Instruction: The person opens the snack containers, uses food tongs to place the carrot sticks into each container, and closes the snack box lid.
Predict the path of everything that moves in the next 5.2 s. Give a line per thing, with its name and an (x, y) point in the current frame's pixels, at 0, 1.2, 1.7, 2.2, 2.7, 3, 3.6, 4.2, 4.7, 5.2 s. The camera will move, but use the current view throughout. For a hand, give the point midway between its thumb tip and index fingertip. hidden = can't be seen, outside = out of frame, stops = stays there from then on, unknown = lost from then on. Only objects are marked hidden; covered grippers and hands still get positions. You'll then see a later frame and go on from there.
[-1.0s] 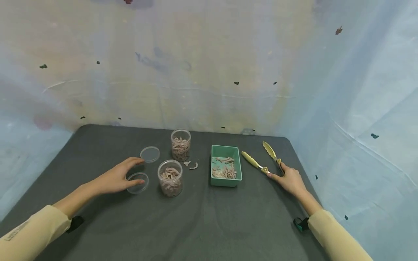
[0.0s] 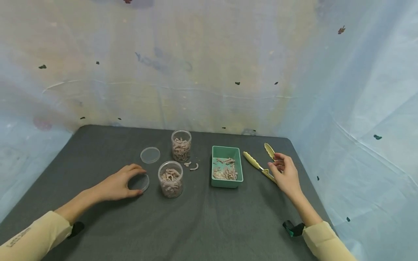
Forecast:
clear round plastic lid: (138, 183) (149, 166) (149, 163) (166, 168) (169, 169) stops
left hand: (142, 182) (154, 165) (154, 163) (169, 168) (172, 171) (170, 170) stops
right hand: (270, 159) (178, 176) (173, 177) stops

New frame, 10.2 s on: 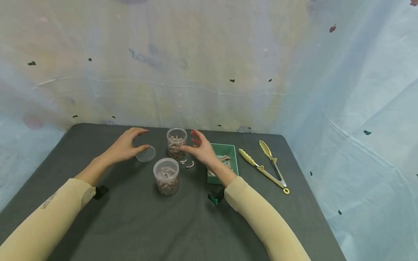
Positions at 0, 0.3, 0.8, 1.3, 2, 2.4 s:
clear round plastic lid: (146, 153) (146, 153) (147, 153) (146, 152) (157, 131) (170, 130)
left hand: (145, 139) (146, 145) (147, 151) (147, 152) (156, 131) (169, 131)
right hand: (184, 138) (182, 138) (177, 139) stops

